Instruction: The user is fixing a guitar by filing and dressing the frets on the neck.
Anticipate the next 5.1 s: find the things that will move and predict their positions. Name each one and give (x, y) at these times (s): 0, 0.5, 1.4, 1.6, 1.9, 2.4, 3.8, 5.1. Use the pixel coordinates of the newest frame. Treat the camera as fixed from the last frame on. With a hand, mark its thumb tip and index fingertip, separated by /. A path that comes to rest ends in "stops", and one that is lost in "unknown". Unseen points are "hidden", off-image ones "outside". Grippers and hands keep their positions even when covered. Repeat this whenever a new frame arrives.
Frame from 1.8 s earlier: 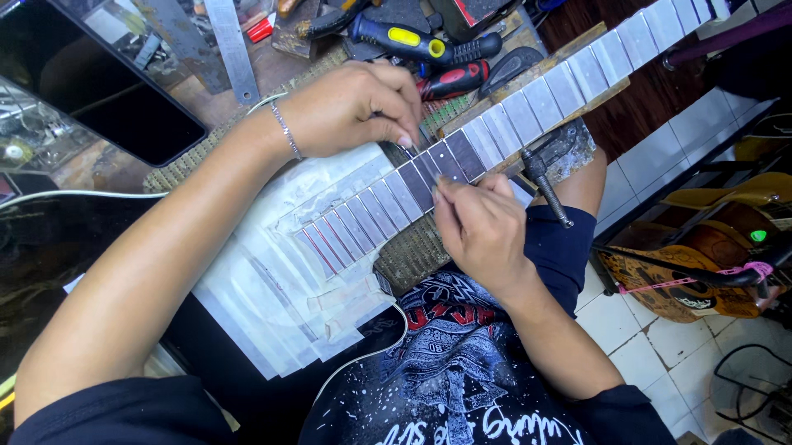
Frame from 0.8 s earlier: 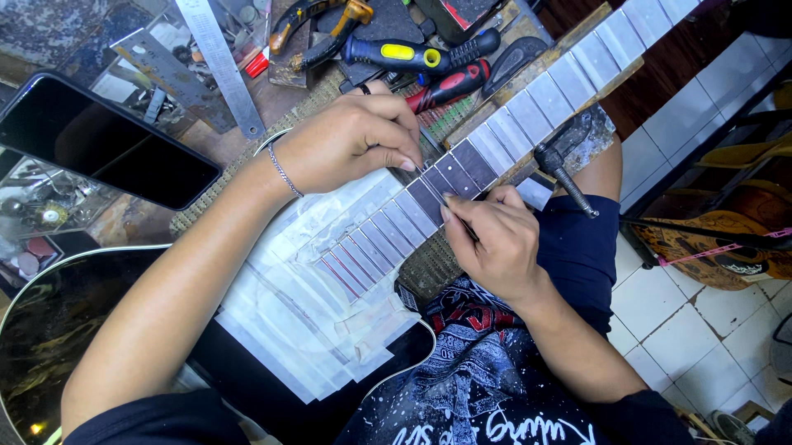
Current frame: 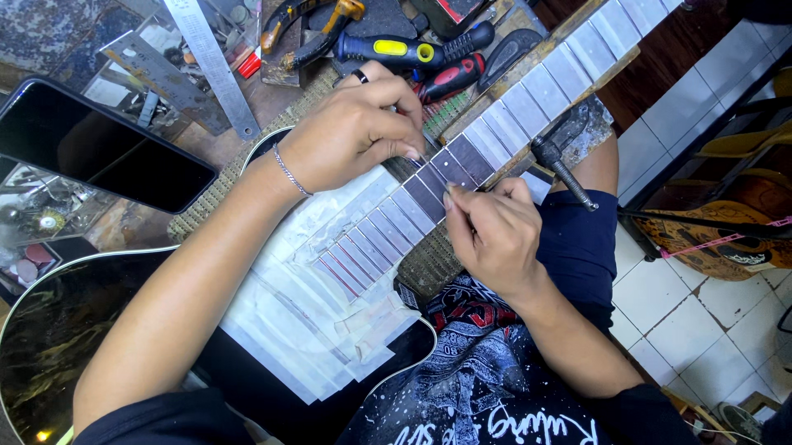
silver snap-off utility blade: (436, 174) (434, 186) (441, 190) (443, 196) (443, 201) (444, 204) (451, 212) (446, 207)
left hand: (422, 148)/(420, 151) (422, 158)/(418, 166) (429, 158)/(421, 168) (429, 180)/(423, 187) (432, 170)/(428, 176) (434, 171)/(430, 179) (438, 190)/(439, 196) (437, 180)/(434, 185)
right hand: (451, 196)/(454, 194) (450, 203)/(452, 201) (455, 205)/(458, 204) (455, 216)/(460, 215) (454, 215)/(458, 212) (458, 219)/(461, 211) (463, 229)/(466, 223) (460, 222)/(464, 214)

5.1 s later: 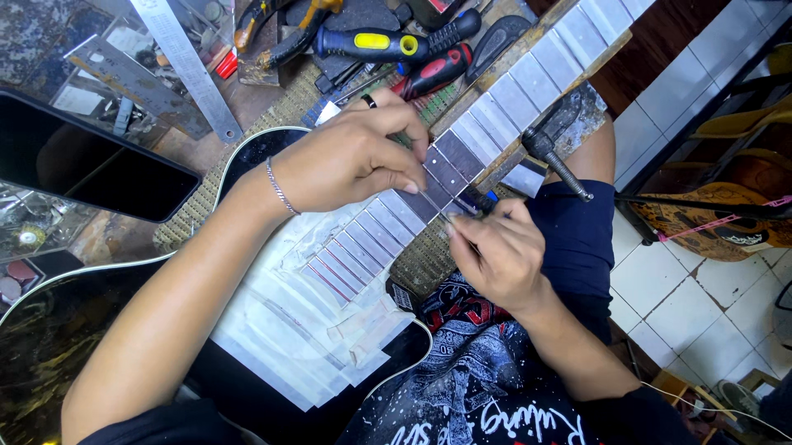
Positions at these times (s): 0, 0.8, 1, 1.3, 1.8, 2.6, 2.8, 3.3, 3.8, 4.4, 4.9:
silver snap-off utility blade: (434, 206) (436, 185) (436, 199) (435, 208) (435, 207) (444, 190) (437, 205) (433, 200) (430, 187) (429, 172) (433, 173)
left hand: (424, 180)/(421, 185) (421, 158)/(421, 164) (419, 181)/(419, 189) (424, 178)/(421, 183) (421, 181)/(421, 189) (426, 164)/(420, 173) (420, 185)/(426, 189) (414, 179)/(419, 186) (412, 177)/(408, 181) (409, 153)/(406, 153) (408, 153)/(412, 155)
right hand: (450, 221)/(453, 213) (450, 206)/(452, 199) (449, 215)/(455, 212) (450, 220)/(455, 215) (448, 224)/(452, 216) (459, 211)/(463, 205) (451, 221)/(454, 218) (447, 217)/(451, 208) (443, 208)/(447, 205) (444, 190)/(447, 189) (449, 192)/(455, 186)

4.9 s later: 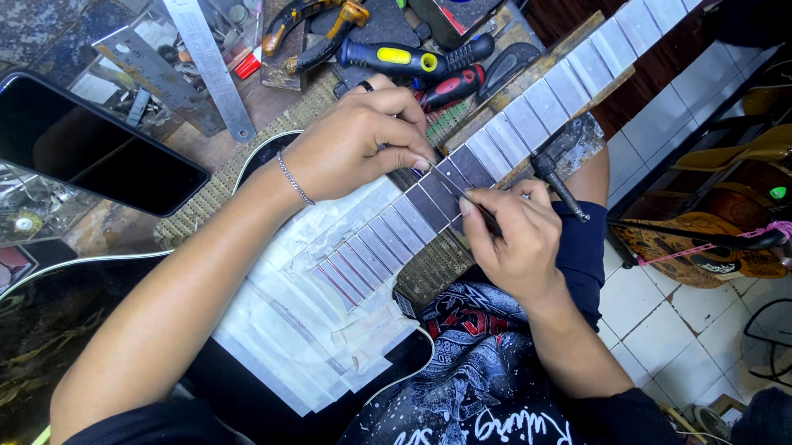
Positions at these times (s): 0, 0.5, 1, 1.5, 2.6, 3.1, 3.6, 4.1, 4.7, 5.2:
silver snap-off utility blade: (449, 184) (458, 180) (456, 186) (474, 213) (500, 233) (518, 234) (526, 230) (487, 187) (479, 178) (515, 228)
left hand: (427, 163)/(431, 165) (431, 165)/(440, 163) (432, 168)/(437, 169) (431, 166)/(437, 170) (458, 226)/(417, 182) (459, 213)/(421, 182) (425, 171)/(412, 182) (438, 162)/(446, 157) (429, 164)/(446, 160) (428, 162)/(443, 159)
right hand: (463, 203)/(469, 198) (501, 209)/(475, 188) (488, 212)/(470, 192) (509, 254)/(485, 222) (525, 263)/(518, 231) (540, 265)/(534, 233) (549, 259)/(540, 226) (516, 205)/(491, 178) (515, 190)/(483, 171) (550, 260)/(517, 227)

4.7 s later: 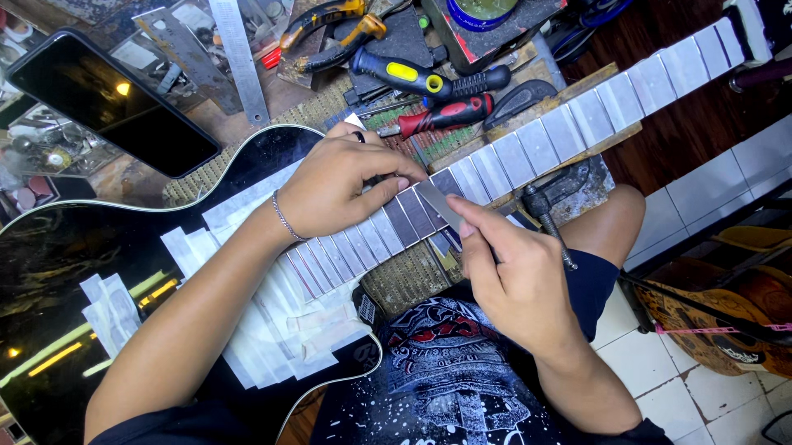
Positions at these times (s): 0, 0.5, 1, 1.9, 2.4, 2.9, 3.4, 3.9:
silver snap-off utility blade: (442, 206) (476, 263) (454, 232) (452, 235) (452, 229) (444, 223) (422, 218) (420, 216)
left hand: (406, 182)/(423, 182) (406, 180)/(422, 181) (410, 182)/(426, 174) (411, 184)/(425, 178) (411, 183)/(426, 177) (392, 154)/(421, 138) (403, 189)/(410, 191) (401, 187)/(409, 189)
right hand: (473, 225)/(448, 200) (503, 301)/(478, 261) (472, 265)/(469, 230) (474, 264)/(468, 232) (472, 260)/(467, 227) (466, 259)/(462, 224) (451, 245)/(438, 212) (454, 244)/(433, 206)

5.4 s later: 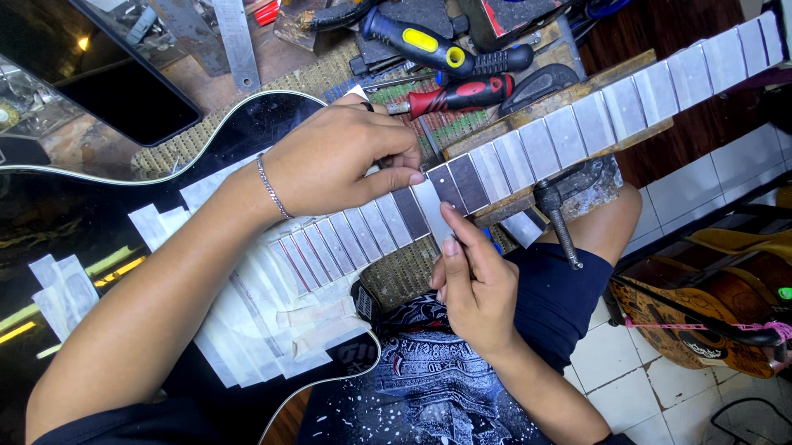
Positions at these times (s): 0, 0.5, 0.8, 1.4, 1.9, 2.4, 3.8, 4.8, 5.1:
silver snap-off utility blade: (433, 213) (432, 203) (428, 205) (428, 198) (427, 200) (427, 203) (423, 240) (431, 208) (451, 199)
left hand: (420, 179)/(409, 175) (423, 172)/(405, 163) (419, 170)/(402, 164) (416, 161)/(395, 158) (420, 157)/(393, 164) (414, 160)/(405, 162) (407, 177)/(417, 178) (414, 173)/(411, 172) (421, 176)/(424, 166)
right hand: (447, 248)/(443, 210) (450, 234)/(444, 195) (444, 236)/(438, 199) (446, 231)/(439, 191) (448, 231)/(438, 194) (442, 239)/(433, 192) (453, 291)/(432, 250) (440, 240)/(445, 211) (458, 241)/(469, 206)

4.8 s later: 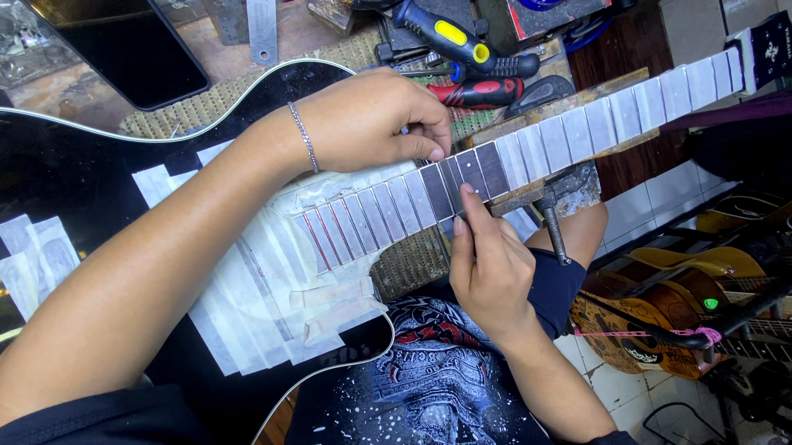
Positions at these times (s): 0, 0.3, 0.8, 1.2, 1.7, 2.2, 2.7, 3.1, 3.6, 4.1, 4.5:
silver snap-off utility blade: (454, 192) (476, 183) (491, 177) (490, 174) (483, 172) (488, 213) (500, 192) (489, 175) (485, 182) (521, 215) (496, 171)
left hand: (442, 156)/(437, 156) (450, 158)/(452, 150) (459, 152)/(473, 145) (459, 154)/(476, 146) (458, 157)/(474, 148) (457, 159)/(474, 150) (463, 160)/(481, 150) (460, 153)/(482, 142) (459, 153)/(474, 149) (459, 158)/(475, 148) (486, 139)/(498, 128)
right hand: (460, 224)/(470, 194) (480, 224)/(493, 190) (509, 213)/(506, 183) (513, 208)/(504, 180) (504, 211)/(491, 175) (511, 257)/(502, 214) (517, 232)/(515, 199) (515, 217)/(503, 185) (509, 226)/(496, 195) (538, 249)/(537, 218) (501, 213)/(513, 181)

